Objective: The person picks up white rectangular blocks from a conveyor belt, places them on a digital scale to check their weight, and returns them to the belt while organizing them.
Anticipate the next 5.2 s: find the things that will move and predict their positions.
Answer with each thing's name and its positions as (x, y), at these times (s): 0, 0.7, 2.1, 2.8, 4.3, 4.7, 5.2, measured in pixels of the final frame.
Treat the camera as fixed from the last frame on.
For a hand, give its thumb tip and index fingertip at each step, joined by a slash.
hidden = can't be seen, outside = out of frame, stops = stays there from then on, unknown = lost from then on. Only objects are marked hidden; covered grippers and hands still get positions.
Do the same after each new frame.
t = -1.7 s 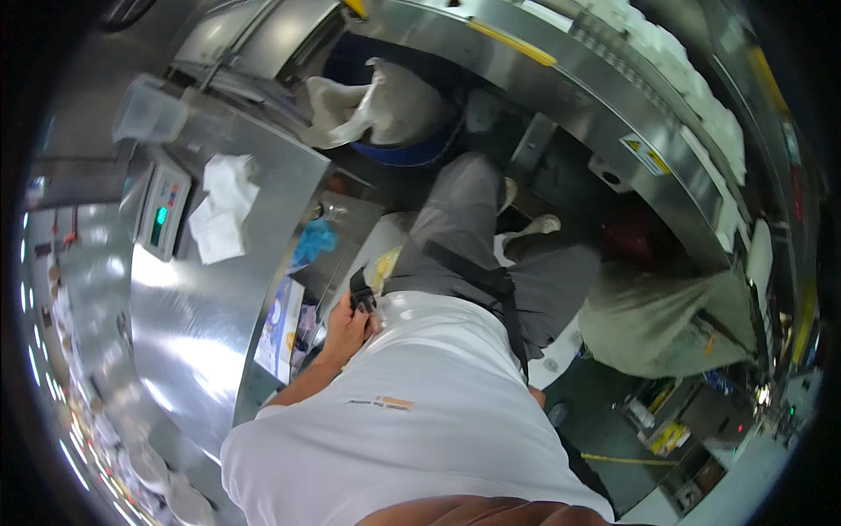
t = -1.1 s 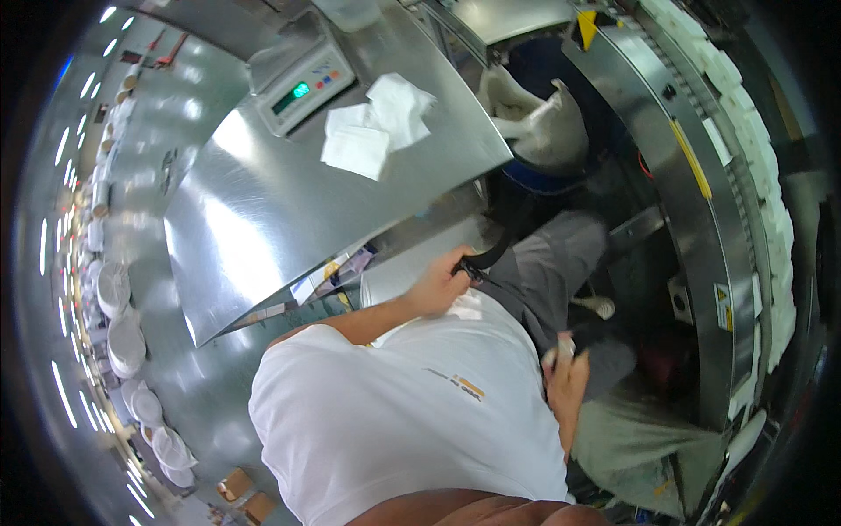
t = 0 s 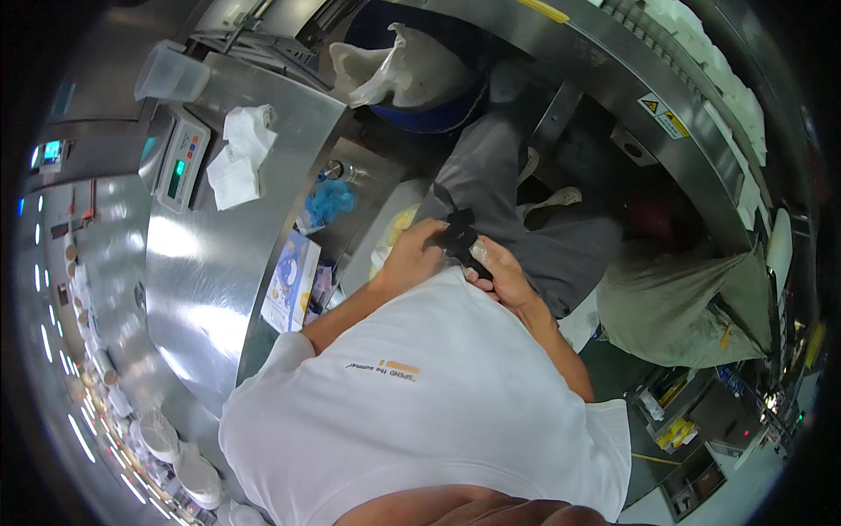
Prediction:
left hand: (435, 248)/(448, 227) (450, 255)/(473, 226) (431, 183)/(429, 180) (450, 197)/(467, 186) (442, 179)/(457, 177) (442, 179)/(454, 173) (439, 182)/(450, 170)
right hand: (476, 246)/(462, 246) (471, 261)/(477, 256) (650, 204)/(663, 198) (581, 205)/(589, 203) (594, 212)/(596, 215) (600, 216)/(606, 212) (722, 221)/(763, 208)

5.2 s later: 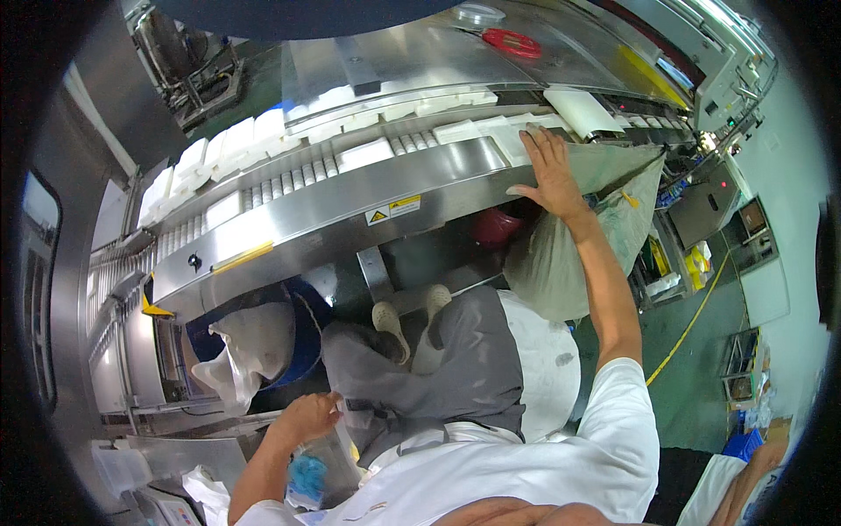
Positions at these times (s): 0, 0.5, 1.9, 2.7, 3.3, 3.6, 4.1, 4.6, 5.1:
white rectangular packet: (515, 145) (515, 148) (330, 352) (360, 344) (346, 338) (358, 142) (311, 175) hidden hidden
white rectangular packet: hidden hidden hidden hidden hidden hidden hidden (266, 194) (240, 229)
left hand: (339, 418)/(338, 402) (341, 417)/(337, 403) (328, 376)/(313, 353) (306, 374)/(306, 330) (330, 378)/(304, 339) (329, 370)/(312, 337) (333, 371)/(320, 345) (330, 363)/(321, 341) (273, 351)/(275, 319)
right hand: (517, 188)/(526, 133) (522, 176)/(514, 140) (368, 349)/(356, 334) (381, 332)/(369, 329) (360, 324)/(356, 319) (371, 126)/(370, 131) (325, 156)/(331, 154) (264, 184)/(289, 174) (240, 204)/(245, 209)

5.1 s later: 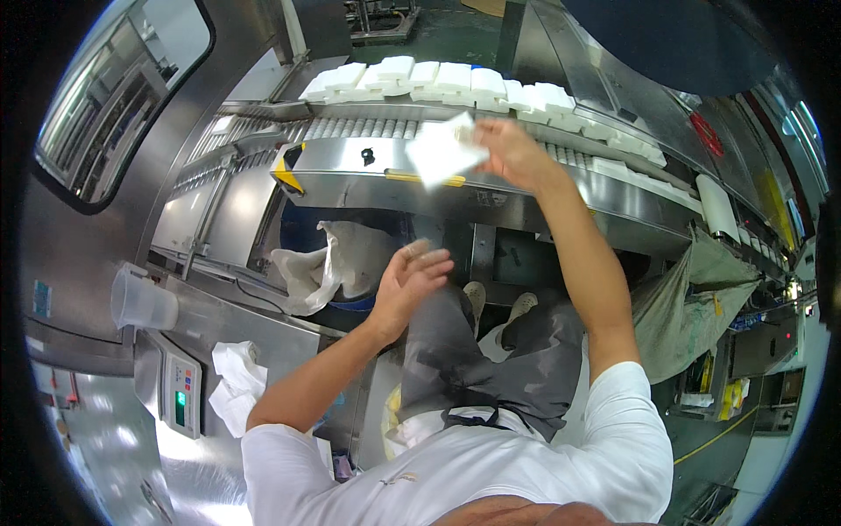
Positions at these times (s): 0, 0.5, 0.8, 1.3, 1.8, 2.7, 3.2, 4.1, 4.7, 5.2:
white rectangular packet: (445, 150) (427, 258) (444, 267) (450, 271) (443, 276) (442, 279) (443, 283) (552, 142) hidden hidden
white rectangular packet: hidden hidden hidden (492, 135) (497, 117) hidden hidden hidden hidden hidden
left hand: (426, 270)/(427, 244) (420, 261)/(411, 246) (437, 268)/(429, 251) (445, 273)/(437, 252) (439, 279)/(430, 256) (436, 280)/(429, 259) (439, 283)/(426, 257) (448, 282)/(438, 256) (451, 301)/(447, 285) (450, 319)/(447, 301)
right hand: (463, 130)/(455, 136) (444, 244)/(454, 230) (500, 121)/(513, 128) (497, 128)/(505, 136) (508, 105)/(508, 108) (543, 123)/(553, 124) (457, 275)/(449, 262) (573, 131)/(571, 137) (534, 288)/(539, 290) (526, 296)/(532, 300)

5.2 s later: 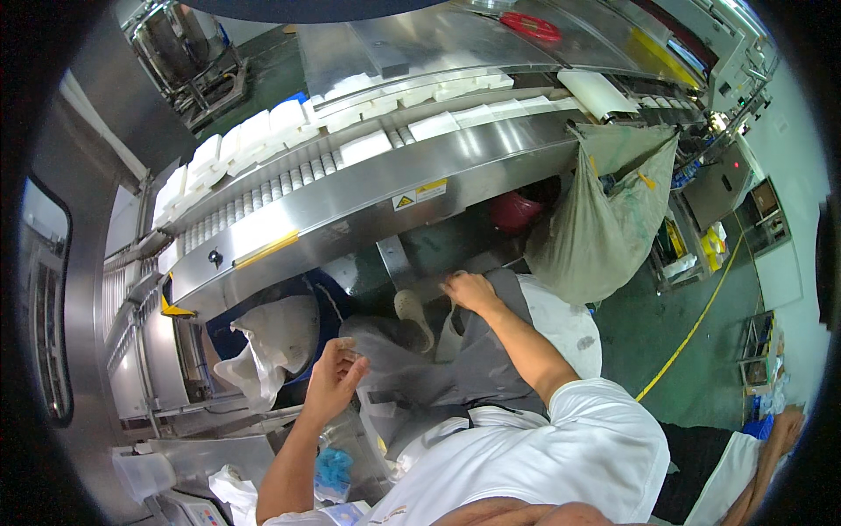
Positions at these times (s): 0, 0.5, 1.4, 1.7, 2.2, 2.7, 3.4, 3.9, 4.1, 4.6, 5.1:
white rectangular packet: hidden hidden (360, 89) (359, 90) (392, 68) (558, 112) (554, 129) stops
white rectangular packet: hidden hidden hidden hidden hidden hidden (463, 69) (455, 71) (453, 71) (518, 83) (516, 133)
left hand: (365, 363)/(355, 346) (376, 408)/(365, 383) (383, 409)/(369, 387) (386, 412)/(369, 390) (382, 412)/(368, 389) (374, 413)/(362, 389) (370, 413)/(356, 390) (372, 416)/(358, 393) stops
right hand: (443, 286)/(453, 286) (434, 303)/(444, 301) (379, 120)/(356, 65) (378, 110)/(348, 76) (418, 74)/(406, 57) (568, 131)/(552, 110) (481, 79)/(465, 48) (481, 79)/(449, 51) (479, 76)/(452, 53) (522, 97)/(509, 81) (540, 156)/(521, 130)

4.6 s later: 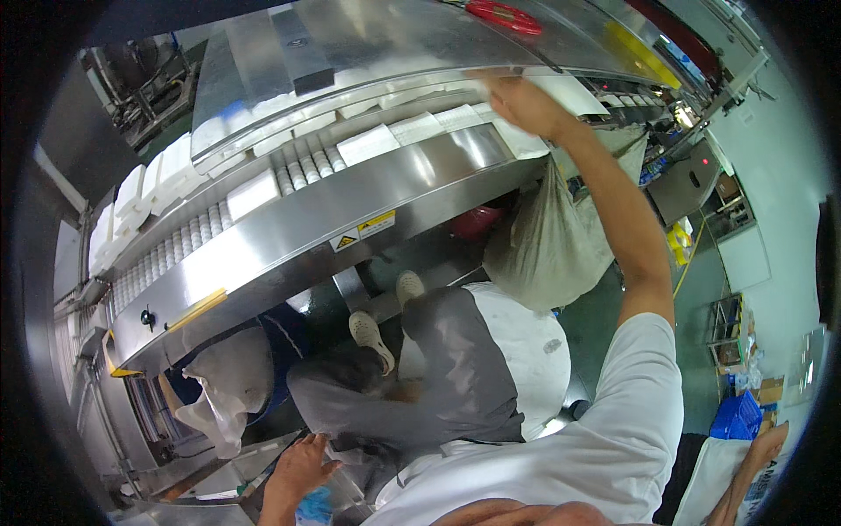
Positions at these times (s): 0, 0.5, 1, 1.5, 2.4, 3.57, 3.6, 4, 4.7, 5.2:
white rectangular packet: (484, 84) (481, 145) (491, 147) stops
white rectangular packet: hidden hidden (427, 69) (418, 68) (439, 150) (444, 158) stops
white rectangular packet: hidden hidden hidden hidden hidden (396, 71) (397, 70) (407, 53) (376, 140) (387, 174)
right hand: (488, 102)/(472, 81) (507, 171)/(486, 141) (450, 79)/(435, 48) (446, 71)/(423, 52) (468, 171)/(446, 146) (412, 80)/(390, 61) (413, 79)/(392, 61) (430, 46)/(419, 29) (423, 146)/(393, 121) (424, 76)/(416, 56)

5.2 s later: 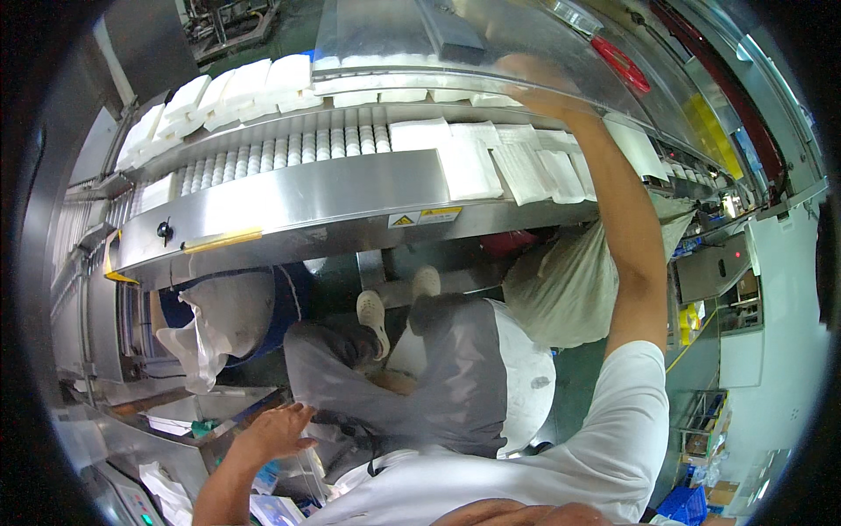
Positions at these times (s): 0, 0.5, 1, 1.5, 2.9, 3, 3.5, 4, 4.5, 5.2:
white rectangular packet: hidden hidden (484, 93) (479, 89) (493, 109) (503, 101) (491, 101) stops
white rectangular packet: hidden hidden hidden hidden hidden hidden hidden (506, 57) (462, 166) (462, 166)
left hand: (317, 448)/(311, 414) (316, 447)/(309, 416) (316, 451)/(307, 415) (315, 451)/(310, 415) (317, 448)/(313, 413) (315, 449)/(310, 415) (314, 448)/(306, 419) (318, 447)/(310, 415) (321, 449)/(315, 418) (347, 314)/(349, 286)
right hand: (510, 86)/(507, 64) (490, 95)/(495, 84) (495, 83)/(497, 73) (505, 96)/(506, 73) (544, 81)/(535, 71) (534, 80)/(533, 66) (480, 86)/(480, 69) (526, 66)/(527, 53) (483, 180)/(479, 169) (473, 197)/(474, 184)

